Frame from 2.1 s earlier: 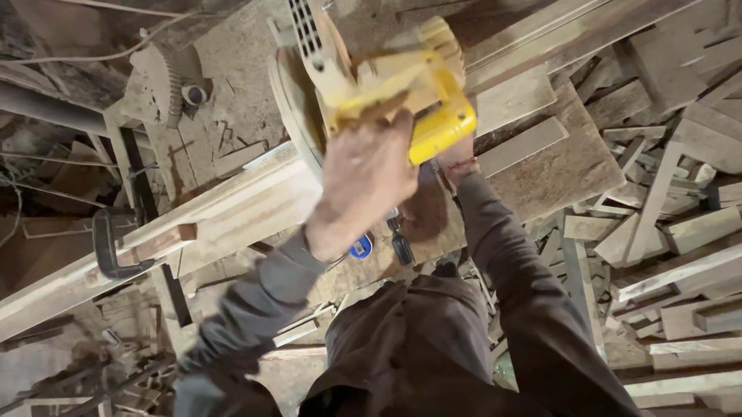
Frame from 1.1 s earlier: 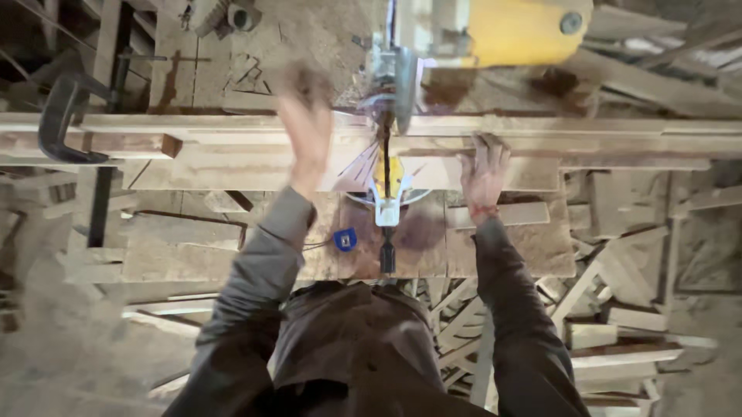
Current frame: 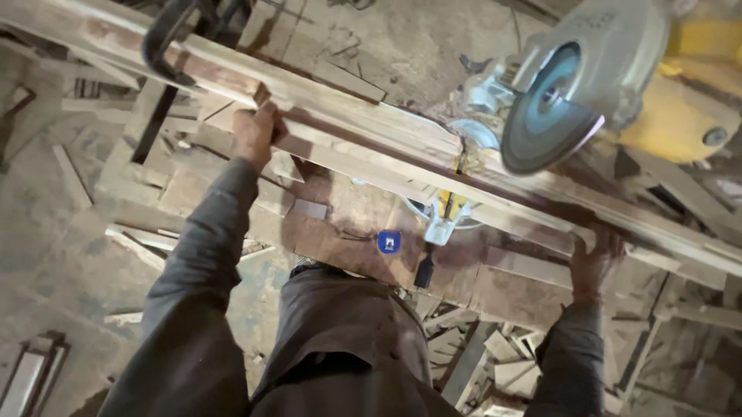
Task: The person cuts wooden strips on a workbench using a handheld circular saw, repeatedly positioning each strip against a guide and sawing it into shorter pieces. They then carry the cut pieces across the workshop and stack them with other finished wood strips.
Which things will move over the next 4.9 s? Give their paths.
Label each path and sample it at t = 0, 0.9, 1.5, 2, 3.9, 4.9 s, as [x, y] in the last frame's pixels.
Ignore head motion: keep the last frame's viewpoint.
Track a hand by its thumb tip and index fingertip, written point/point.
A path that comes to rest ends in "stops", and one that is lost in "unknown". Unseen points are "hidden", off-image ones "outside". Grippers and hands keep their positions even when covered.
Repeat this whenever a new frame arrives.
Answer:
yellow and grey miter saw head: [626, 93] [626, 93] [626, 93] [626, 110] [616, 102] [616, 102]
wooden strip with dark edge: [470, 193] [466, 181] [461, 178] [450, 173] [566, 205] [561, 222]
short brown wooden strip: hidden hidden hidden hidden [222, 293] [160, 269]
left hand: [273, 102]/[279, 115] [387, 153]/[376, 111] [410, 166]/[417, 116] [411, 167]/[424, 115] [219, 308]/[245, 279] [473, 200]/[474, 187]
right hand: [570, 232]/[589, 219] [575, 219]/[580, 209] [699, 227]/[702, 222] outside [662, 217]/[675, 215] [665, 235]/[689, 235]

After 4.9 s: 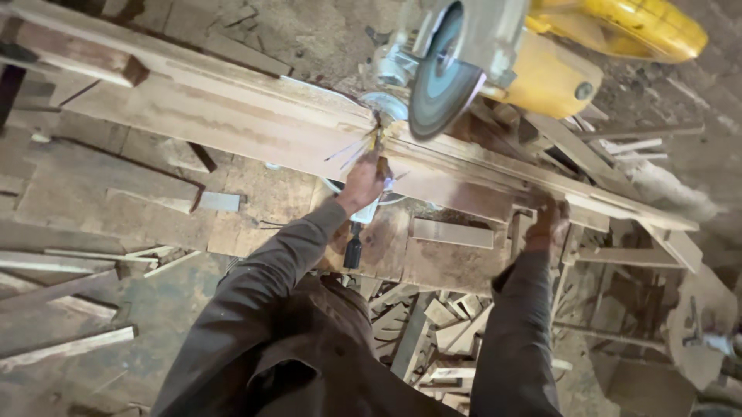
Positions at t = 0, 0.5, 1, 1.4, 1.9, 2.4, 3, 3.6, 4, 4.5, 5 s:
yellow and grey miter saw head: [504, 60] [504, 60] [504, 60] [504, 60] [504, 60] [504, 60] [489, 95] [453, 134] [517, 64] stops
wooden strip with dark edge: [470, 182] [423, 171] [344, 131] [305, 121] [279, 119] [276, 122] [269, 118] [261, 111] [259, 108] [260, 108] [268, 129]
small wooden offcut: hidden hidden hidden hidden hidden hidden hidden hidden hidden [396, 149] [412, 200]
left hand: [385, 168]/[386, 156] [317, 146]/[307, 129] [228, 111]/[220, 101] [234, 108]/[206, 87] [266, 116]/[243, 81] [321, 143]/[321, 90] [323, 143]/[325, 89] [326, 140]/[323, 84] [321, 152]/[314, 101] [314, 152]/[312, 107] [312, 158]/[323, 133]
right hand: [553, 181]/[571, 180] [509, 206]/[516, 200] [438, 169]/[451, 155] [413, 154]/[423, 144] [408, 158]/[408, 145] [565, 147]/[581, 131] [578, 85]/[592, 94] [497, 178]/[492, 189] outside/[660, 34] [374, 151]/[395, 142] [400, 197]/[408, 182]

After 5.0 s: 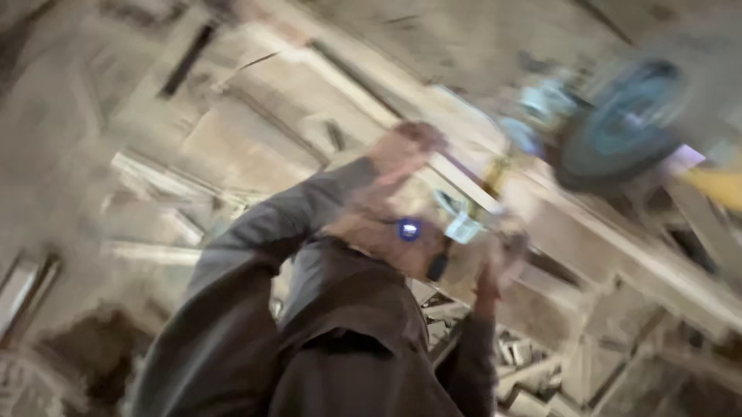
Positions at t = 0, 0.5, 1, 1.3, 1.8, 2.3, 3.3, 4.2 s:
wooden strip with dark edge: [406, 133] [262, 241] [97, 241] [97, 241] [97, 241] hidden hidden hidden
small wooden offcut: [510, 237] [490, 252] hidden hidden hidden hidden hidden hidden
left hand: [428, 168]/[446, 147] [277, 254]/[283, 227] [205, 250]/[210, 241] [272, 244]/[274, 236] [314, 251]/[309, 250] [375, 333]/[371, 326] [533, 332]/[540, 323] [521, 322]/[527, 317]
right hand: [499, 230]/[510, 217] [486, 262]/[490, 250] [471, 257]/[477, 251] [433, 290]/[441, 285] [393, 327]/[397, 327] [369, 355]/[364, 355] [576, 320]/[568, 316] [530, 265]/[539, 282]

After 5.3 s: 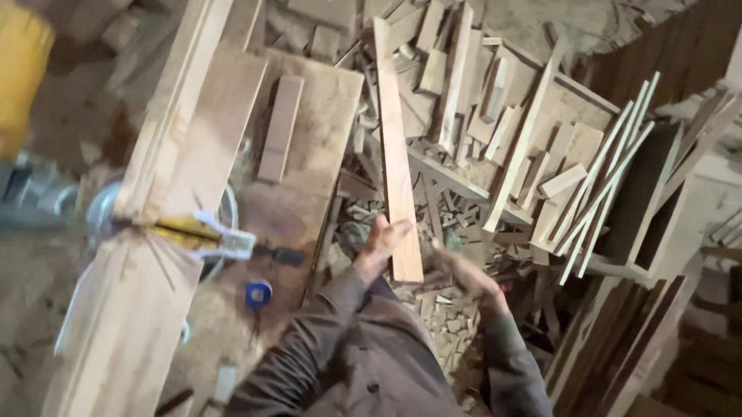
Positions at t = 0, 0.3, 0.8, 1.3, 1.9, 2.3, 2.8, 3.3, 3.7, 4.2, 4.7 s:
yellow and grey miter saw head: [17, 93] [17, 93] [17, 93] [17, 93] [17, 93] [17, 93] [17, 93] [17, 93] [17, 93] outside outside
long reddish-grained wooden strip: [395, 151] [375, 193] [349, 147] [249, 131] [216, 74] [205, 37] [198, 38] [203, 52] [194, 50] [202, 42] [210, 41]
left hand: [414, 216]/[419, 221] [374, 275]/[365, 250] [267, 384]/[248, 369] [170, 363]/[167, 360] [172, 287]/[134, 286] [165, 229]/[140, 224] [169, 224]/[143, 215] [178, 231]/[146, 219] [172, 241]/[138, 223] outside [24, 107]/outside
right hand: [437, 260]/[413, 254] [399, 135]/[379, 139] [377, 91]/[356, 109] [257, 95]/[254, 99] [198, 38]/[204, 50] [197, 128]/[173, 93] [189, 149]/[162, 147] [194, 153]/[166, 151] [183, 158]/[158, 155] [192, 162]/[168, 158] [200, 171]/[166, 159]

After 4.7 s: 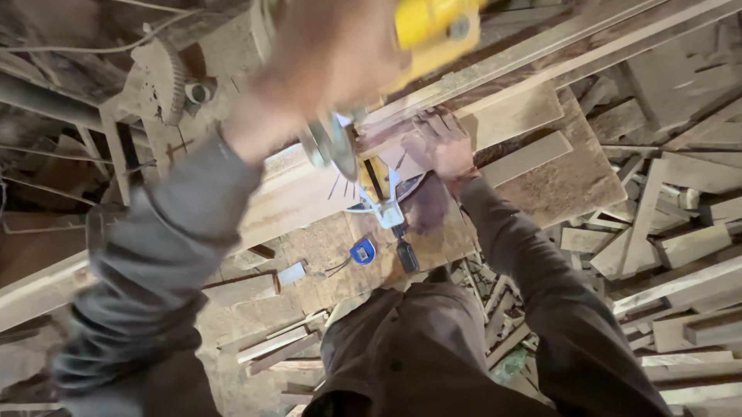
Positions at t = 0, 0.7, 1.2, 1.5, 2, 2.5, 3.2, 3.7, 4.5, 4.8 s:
yellow and grey miter saw head: [354, 58] [388, 119] [363, 34] [346, 19] stops
long reddish-grained wooden strip: [545, 67] [549, 60] [548, 56] [558, 58] [532, 72] [410, 146] [401, 129] [378, 132] [379, 137] [375, 145]
left hand: [402, 66]/[416, 18] [427, 189]/[431, 159] outside [336, 127]/[342, 127] [376, 138]/[370, 126] [252, 207]/[256, 204] [278, 174]/[255, 195] [252, 184]/[231, 203] [267, 183]/[234, 194] [318, 174]/[279, 150]
right hand: [425, 144]/[416, 116] [416, 146]/[413, 127] [430, 123]/[430, 104] [437, 121]/[432, 101] [445, 118]/[444, 103] [575, 106]/[580, 93] outside outside [605, 8]/[605, 3] [608, 15]/[608, 10]

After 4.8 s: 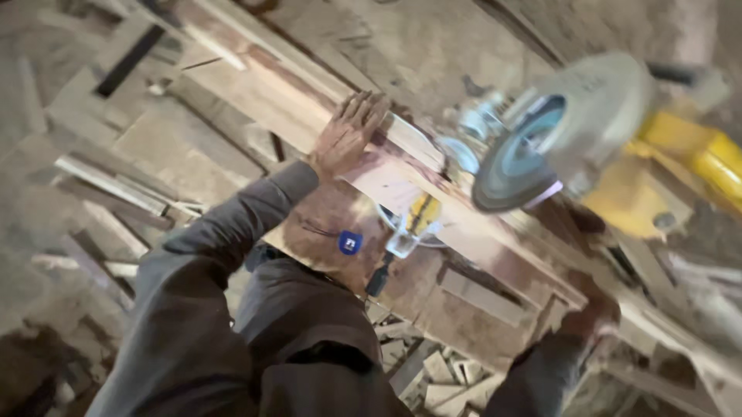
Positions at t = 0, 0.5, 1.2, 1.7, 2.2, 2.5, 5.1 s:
yellow and grey miter saw head: [597, 145] [597, 145] [595, 164] [528, 177] [496, 205] [540, 184] [496, 172]
long reddish-grained wooden strip: [423, 185] [430, 187] [409, 168] [406, 169] [414, 173] [411, 176] [465, 224]
left hand: [373, 153]/[379, 106] [386, 163]/[401, 116] [388, 164]/[408, 118] [389, 167]/[409, 119] [386, 168]/[408, 119] [392, 178]/[405, 121] [447, 217]/[435, 169]
right hand: [601, 288]/[603, 285] [655, 304]/[658, 302] outside [632, 249]/[665, 252] [506, 289]/[491, 285] [653, 262]/[695, 238] unknown

